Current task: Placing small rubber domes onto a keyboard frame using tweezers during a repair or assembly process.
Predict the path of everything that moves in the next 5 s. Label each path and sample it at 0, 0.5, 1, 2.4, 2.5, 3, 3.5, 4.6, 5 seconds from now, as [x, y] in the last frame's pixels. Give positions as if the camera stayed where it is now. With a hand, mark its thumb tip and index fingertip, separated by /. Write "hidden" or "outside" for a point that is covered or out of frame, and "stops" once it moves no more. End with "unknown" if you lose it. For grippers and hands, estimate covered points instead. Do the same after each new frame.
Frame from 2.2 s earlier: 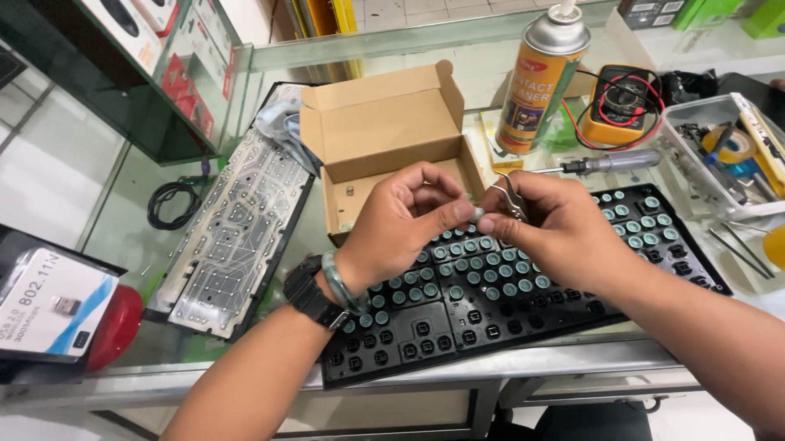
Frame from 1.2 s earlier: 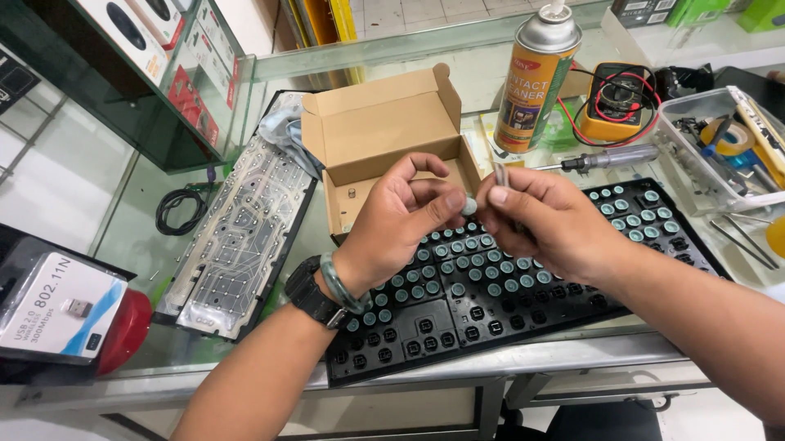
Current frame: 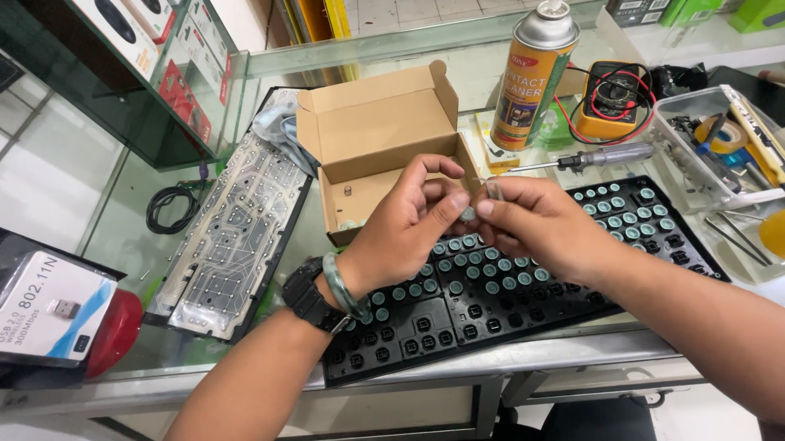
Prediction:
metal tweezers: [494, 194] [503, 201] [504, 209] [506, 184] [507, 186] [505, 188] [500, 208] [500, 197] [499, 192]
small teal rubber dome: [469, 213] [469, 215] [470, 217] [475, 188] [474, 190] [475, 195] hidden [470, 215] [471, 210]
left hand: [465, 199]/[463, 174] [472, 215]/[461, 172] [469, 199]/[466, 164] [413, 156]/[421, 166] [405, 199]/[439, 122] [470, 191]/[469, 193] [471, 206]/[472, 217] [463, 214]/[458, 215] [460, 202]/[457, 209]
right hand: [483, 206]/[479, 225] [481, 210]/[479, 232] [476, 212]/[473, 231] [488, 190]/[486, 200] [488, 192]/[485, 201] [483, 200]/[475, 216] [468, 212]/[480, 218] [480, 212]/[478, 225] [479, 201]/[472, 220]

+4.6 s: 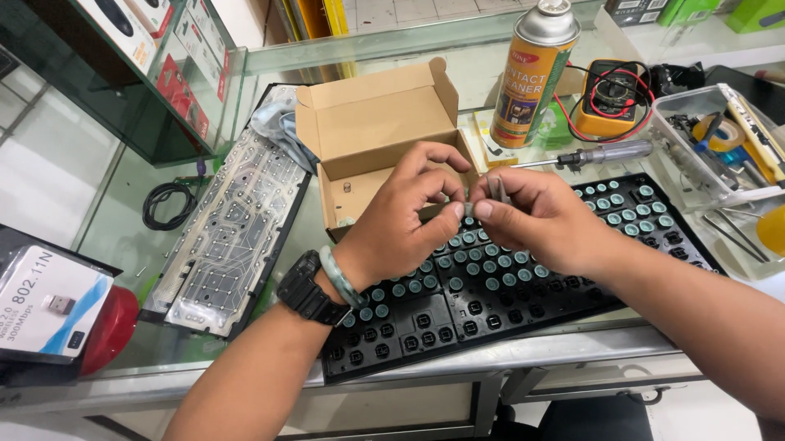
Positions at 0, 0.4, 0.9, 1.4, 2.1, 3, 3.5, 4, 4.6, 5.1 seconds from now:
metal tweezers: [498, 191] [497, 186] [500, 193] [499, 189] [494, 206] [503, 203] [495, 154] [489, 176] stops
small teal rubber dome: [469, 209] [469, 205] [470, 205] [471, 206] [469, 198] [456, 177] [448, 166] stops
left hand: [461, 207]/[456, 209] [459, 195]/[456, 203] [479, 216]/[462, 214] [466, 202]/[465, 209] [471, 200]/[458, 207] [464, 196]/[472, 183] [440, 166]/[450, 153] stops
right hand: [478, 206]/[476, 219] [477, 196]/[471, 215] [477, 205]/[475, 219] [479, 201]/[477, 217] [484, 200]/[481, 196] [484, 191]/[492, 187] [497, 163]/[479, 138] [489, 179]/[478, 167] stops

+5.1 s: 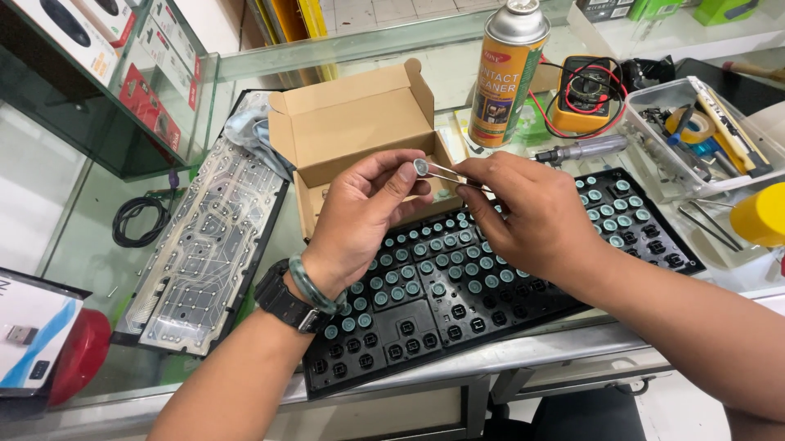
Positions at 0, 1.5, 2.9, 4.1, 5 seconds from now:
metal tweezers: [464, 179] [466, 181] [468, 178] [687, 254] [679, 262]
small teal rubber dome: [421, 167] [422, 168] [425, 165] [645, 228] [640, 235]
left hand: [413, 168]/[422, 155] [416, 168]/[423, 155] [405, 166]/[416, 156] [383, 186]/[368, 193] [387, 189]/[373, 195]
right hand: [465, 184]/[455, 172] [468, 183]/[457, 178] [472, 177]/[457, 173] [682, 259]/[682, 245] [675, 269]/[673, 250]

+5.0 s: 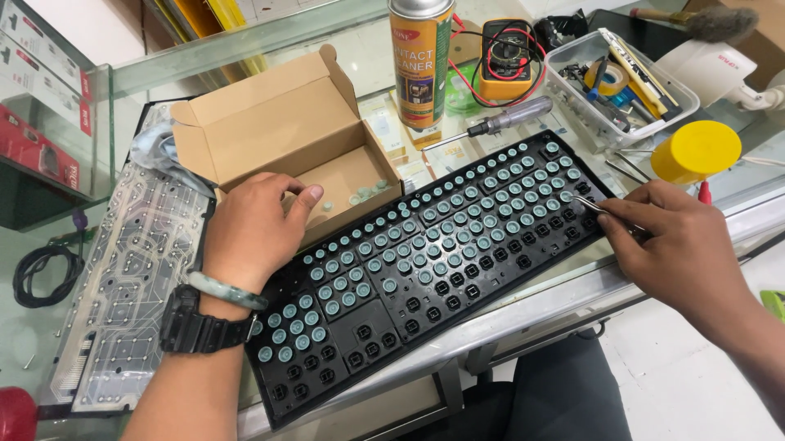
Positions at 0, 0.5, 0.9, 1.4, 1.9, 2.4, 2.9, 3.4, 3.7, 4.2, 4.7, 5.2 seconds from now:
metal tweezers: [608, 213] [608, 210] [643, 189] [498, 103] [433, 152] [420, 174] [412, 187] [434, 192] [432, 190] [426, 224] [436, 219] [432, 211]
small teal rubber dome: [328, 206] [328, 206] [328, 206] [328, 206] [330, 206] [325, 202] hidden hidden hidden hidden [402, 229] [402, 220]
left hand: [315, 190]/[304, 198] [320, 192]/[306, 199] [315, 190]/[303, 197] [306, 196]/[310, 185] [318, 210]/[342, 196] [318, 219]/[332, 189] [310, 201]/[322, 165] [388, 216]/[392, 192] [393, 221]/[399, 212] [399, 233]/[387, 183] [389, 224]/[389, 184] [395, 225]/[388, 189]
right hand: [606, 221]/[602, 203] [609, 219]/[604, 199] [640, 202]/[637, 187] [505, 104]/[496, 84] [436, 160]/[422, 146] [426, 180]/[413, 168] [419, 195]/[409, 184] [412, 207]/[413, 226] [414, 217]/[410, 222] [401, 227]/[395, 237] [412, 230]/[410, 232] [411, 234]/[420, 238]

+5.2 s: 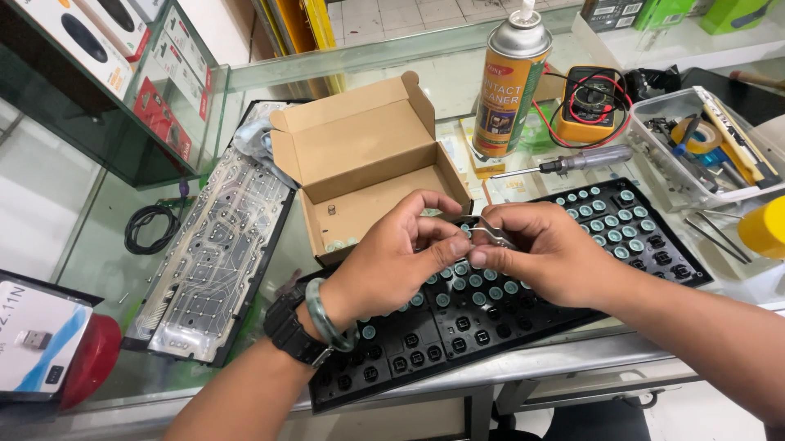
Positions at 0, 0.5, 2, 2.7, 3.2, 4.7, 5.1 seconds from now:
metal tweezers: [498, 236] [499, 218] [500, 247] [508, 253] [498, 250] stops
small teal rubber dome: [466, 240] [467, 232] [469, 262] [470, 260] hidden hidden hidden
left hand: [461, 243]/[458, 209] [404, 187]/[411, 172] [468, 258]/[473, 261] [460, 255]/[461, 260] [463, 248]/[458, 241] [369, 188]/[331, 113] [464, 234]/[473, 226]
right hand: [473, 255]/[481, 261] [477, 231]/[476, 246] [476, 259]/[484, 270] [482, 258]/[484, 264] [480, 248]/[483, 251] [487, 241]/[482, 240] [480, 243]/[474, 242]

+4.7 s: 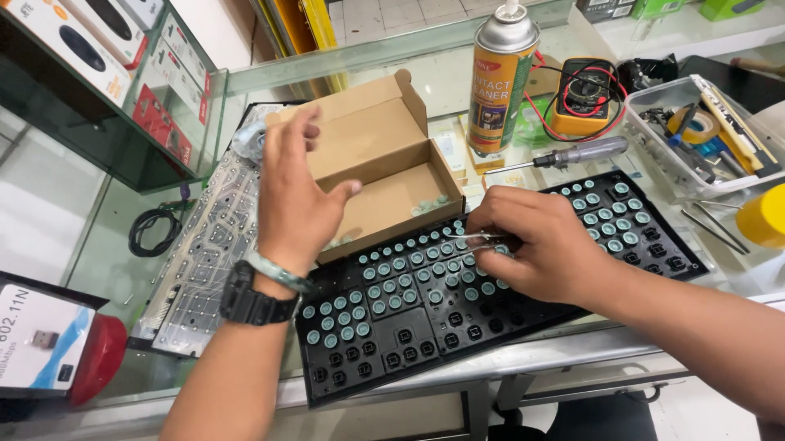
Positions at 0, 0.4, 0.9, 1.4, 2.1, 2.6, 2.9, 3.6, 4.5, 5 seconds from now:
metal tweezers: [480, 241] [481, 244] [481, 252] [498, 229] [483, 250] [501, 221] [500, 200] [484, 213] [494, 202] [483, 205]
small teal rubber dome: hidden hidden hidden hidden hidden hidden [469, 210] [457, 228] [433, 201] [437, 201]
left hand: [358, 186]/[317, 113] [449, 229]/[458, 221] [456, 246]/[457, 219] [446, 225]/[447, 228] [457, 243]/[460, 241] [341, 154]/[353, 148] [401, 187]/[398, 204] [452, 230]/[460, 217] [431, 205]/[434, 188] [432, 210]/[438, 194]
right hand: [474, 236]/[468, 235] [466, 238]/[460, 237] [462, 244]/[457, 240] [476, 222]/[471, 225] [469, 237]/[466, 234] [487, 213]/[488, 217] [489, 214]/[482, 217] [472, 224]/[473, 234] [481, 204]/[484, 193] [469, 212]/[476, 201]

